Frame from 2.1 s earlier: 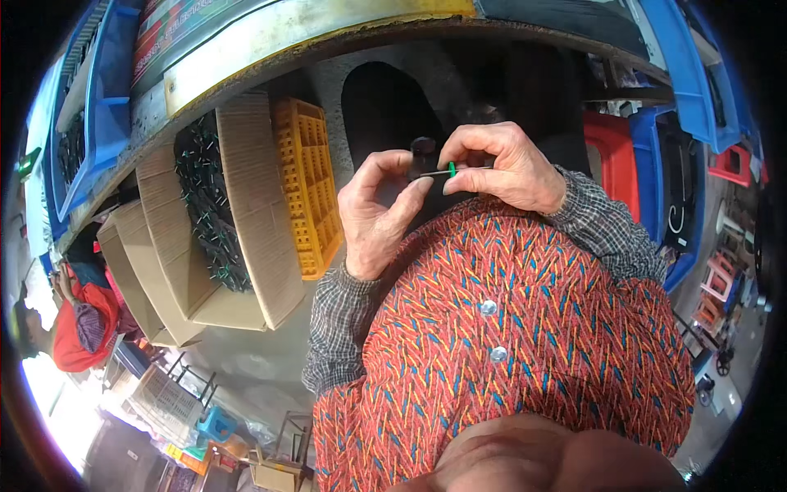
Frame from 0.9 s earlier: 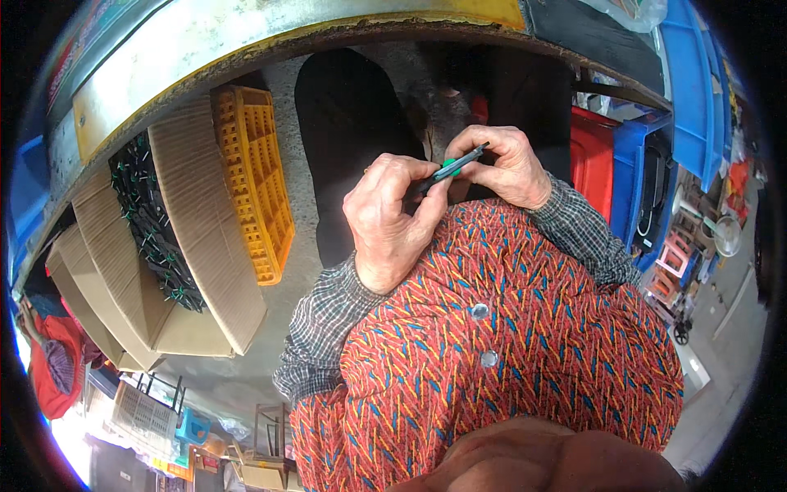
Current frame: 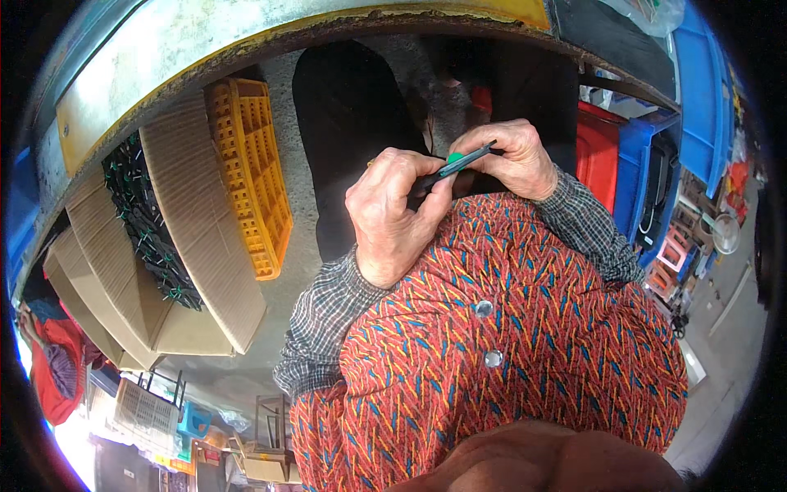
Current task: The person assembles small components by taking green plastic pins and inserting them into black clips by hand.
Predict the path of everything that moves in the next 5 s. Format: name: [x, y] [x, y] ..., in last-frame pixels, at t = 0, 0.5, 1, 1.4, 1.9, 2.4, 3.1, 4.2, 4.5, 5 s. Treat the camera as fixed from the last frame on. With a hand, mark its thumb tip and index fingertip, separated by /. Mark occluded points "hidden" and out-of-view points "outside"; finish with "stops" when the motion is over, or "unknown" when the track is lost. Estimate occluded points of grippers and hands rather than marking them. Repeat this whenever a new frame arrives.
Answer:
metal pin with green wheel: [455, 160] [459, 158] [449, 164] [434, 151] [432, 142] [439, 151] [439, 151] [425, 132] stops
black plastic compass leg: [456, 165] [455, 162] [433, 170] [403, 155] [403, 145] [413, 150] [410, 149] [401, 129] stops
left hand: [444, 177]/[435, 168] [443, 180]/[433, 160] [447, 173]/[445, 151] [427, 161]/[421, 142] [434, 150]/[430, 134] [445, 158]/[436, 142] [442, 159]/[435, 144] [429, 137]/[418, 125] stops
right hand: [463, 160]/[457, 155] [467, 159]/[461, 151] [462, 169]/[461, 160] [454, 162]/[453, 146] [692, 83]/[693, 83] [669, 97]/[677, 94] [674, 98]/[680, 99] unknown

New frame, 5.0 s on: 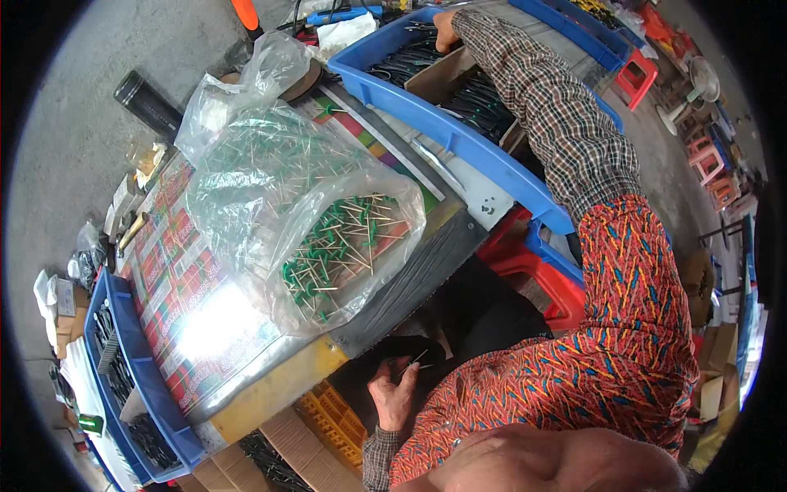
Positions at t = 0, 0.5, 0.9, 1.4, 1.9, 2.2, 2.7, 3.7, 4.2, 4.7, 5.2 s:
metal pin with green wheel: [412, 364] [411, 361] [409, 361] [417, 366] [426, 375] [423, 372] [420, 368] [409, 380] [398, 390] [403, 396] [396, 398]
black plastic compass leg: [397, 371] [396, 368] [394, 370] [400, 375] [409, 383] [407, 381] [405, 377] [391, 389] [380, 401] [383, 408] [376, 411]
black plastic compass leg: hidden hidden hidden hidden hidden hidden hidden [494, 131] [456, 279] [444, 318] [433, 341]
bunch of black compass legs: hidden [423, 43] [426, 4] [557, 47] [533, 138] [540, 141] [550, 150] [580, 185] stops
left hand: [414, 366]/[405, 362] [414, 364]/[404, 359] [410, 362]/[403, 359] [418, 367]/[412, 364] [430, 377]/[422, 373] [427, 375]/[420, 371] [424, 370]/[415, 365] [414, 382]/[406, 376] [404, 393]/[394, 385] [409, 396]/[403, 389] [401, 399]/[394, 393]
right hand: [447, 49]/[448, 36] [447, 43]/[446, 30] [455, 12]/[459, 4] [580, 75]/[584, 50] [563, 151]/[556, 130] [563, 165]/[560, 122] [424, 40]/[423, 26] [466, 108]/[457, 106] [468, 305]/[445, 279] [451, 331]/[451, 321] [441, 357]/[432, 348]

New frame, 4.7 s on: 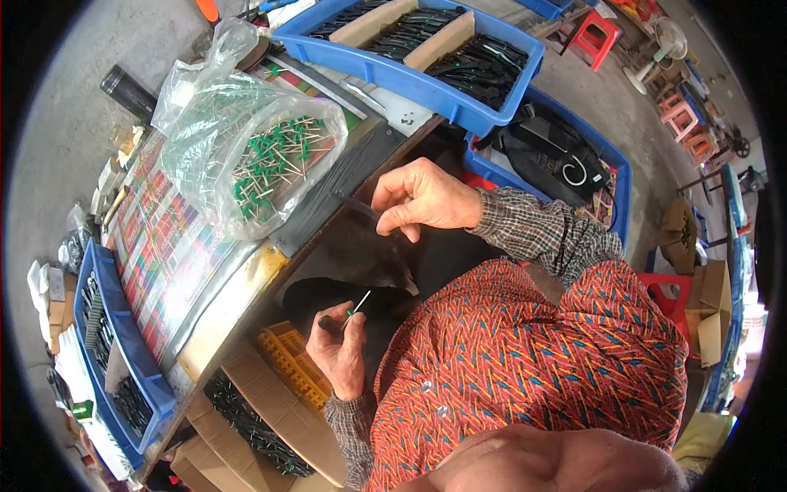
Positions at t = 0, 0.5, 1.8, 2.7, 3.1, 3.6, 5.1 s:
black plastic compass leg: [373, 214] [358, 230] [374, 262] [375, 274] [377, 276] [377, 277] [377, 268]
right hand: [379, 225]/[381, 218] [367, 245]/[360, 239] [372, 278]/[362, 272] [372, 288]/[363, 278] [375, 289]/[364, 278] [374, 284]/[366, 279] [376, 282]/[366, 277]

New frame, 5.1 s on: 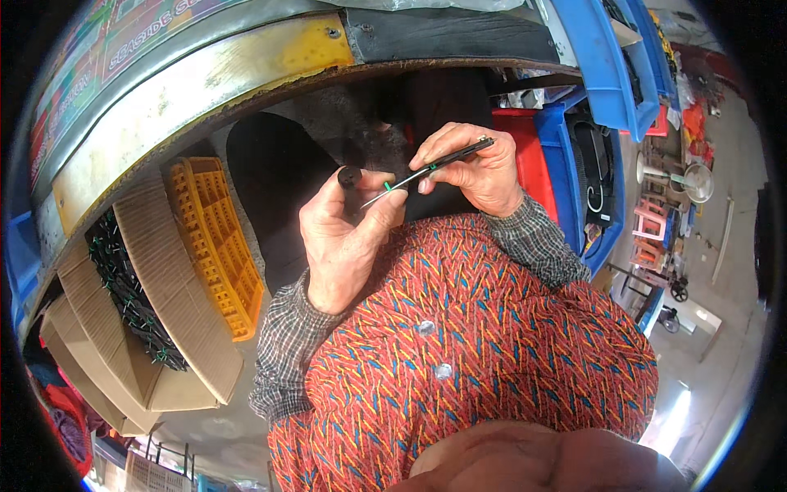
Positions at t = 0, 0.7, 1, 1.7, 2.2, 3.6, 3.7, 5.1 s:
black plastic compass leg: [350, 189] [350, 177] [348, 175] [344, 178] [344, 183] [347, 181] [346, 181] [374, 219]
black plastic compass leg: [450, 157] [445, 159] [440, 165] [432, 167] [434, 165] [433, 174] [432, 174] [401, 180]
left hand: [400, 198]/[389, 183] [398, 182]/[392, 176] [395, 182]/[390, 176] [390, 186]/[385, 181] [389, 187]/[385, 181] [393, 185]/[388, 181] [393, 186]/[387, 182] [383, 214]/[383, 198]
right hand: [434, 173]/[426, 158] [427, 172]/[425, 154] [422, 173]/[423, 155] [418, 177]/[420, 156] [421, 176]/[421, 159] [424, 171]/[420, 159] [425, 171]/[420, 160] [410, 192]/[408, 191]

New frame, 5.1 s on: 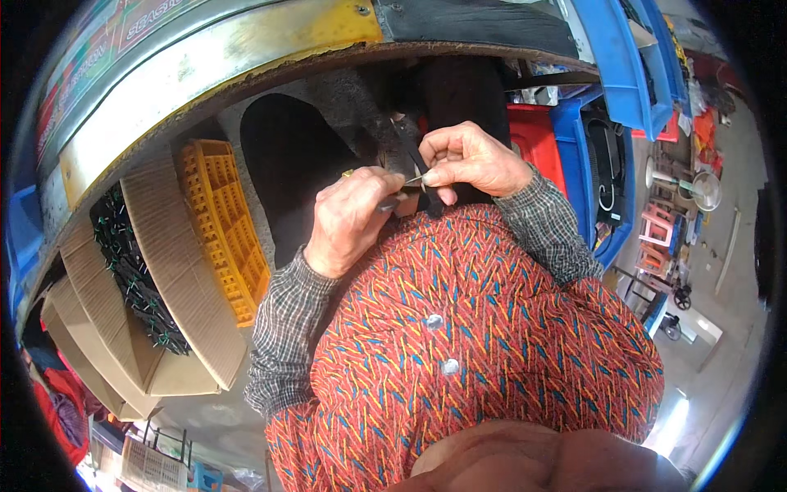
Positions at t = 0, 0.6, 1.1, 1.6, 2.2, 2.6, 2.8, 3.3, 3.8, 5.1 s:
metal pin with green wheel: [406, 183] [406, 183] [404, 185] [385, 170] [379, 165] [376, 166] [381, 170] [385, 173] [396, 172] [383, 154]
black plastic compass leg: [390, 203] [399, 217] [391, 214] [362, 181] [347, 174] [342, 176] [348, 180] [356, 182] [379, 190] [349, 167]
black plastic compass leg: [418, 165] [413, 165] [421, 179] [411, 153] [412, 146] [408, 146] [423, 158] [408, 141] [416, 162] [394, 121]
left hand: [398, 198]/[400, 182] [387, 202]/[404, 182] [393, 200]/[402, 185] [387, 178]/[381, 162] [386, 176]/[378, 156] [384, 177]/[375, 157] [386, 181]/[377, 161] [388, 181]/[382, 163] [390, 184]/[389, 170] [371, 149]/[375, 121]
right hand: [426, 177]/[424, 176] [422, 174]/[420, 178] [419, 170]/[406, 165] [421, 157]/[407, 155] [415, 152]/[405, 146] [423, 144]/[404, 144] [423, 146]/[405, 144] [420, 157]/[410, 149] [417, 155]/[405, 145] [413, 132]/[406, 144]

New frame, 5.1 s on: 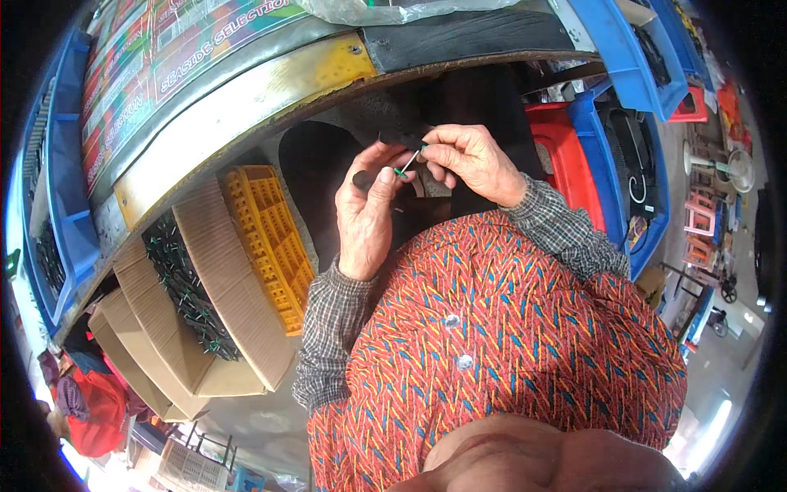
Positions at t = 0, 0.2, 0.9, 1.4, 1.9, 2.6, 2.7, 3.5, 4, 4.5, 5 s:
metal pin with green wheel: [400, 172] [399, 170] [399, 165] [396, 168] [391, 176] [390, 172] [387, 171] stops
black plastic compass leg: [370, 187] [369, 185] [392, 195] [391, 197] [394, 194] [386, 185] [383, 184] [377, 196] stops
black plastic compass leg: [408, 140] [415, 140] [400, 129] [391, 141] [393, 159] [399, 158] [396, 159] [396, 170] stops
left hand: [387, 169]/[389, 143] [390, 169]/[374, 124] [392, 166]/[367, 107] [385, 151]/[363, 121] [375, 149]/[361, 141] [365, 167]/[368, 158] [362, 165]/[367, 157] [357, 158]/[372, 149] [356, 155]/[374, 144] stops
right hand: [425, 149]/[423, 160] [413, 178]/[418, 147] [411, 198]/[412, 115] [406, 207]/[398, 129] [406, 203]/[397, 160] [407, 195]/[405, 169] [406, 188]/[406, 175] [405, 181]/[405, 194] [404, 183]/[406, 197] stops

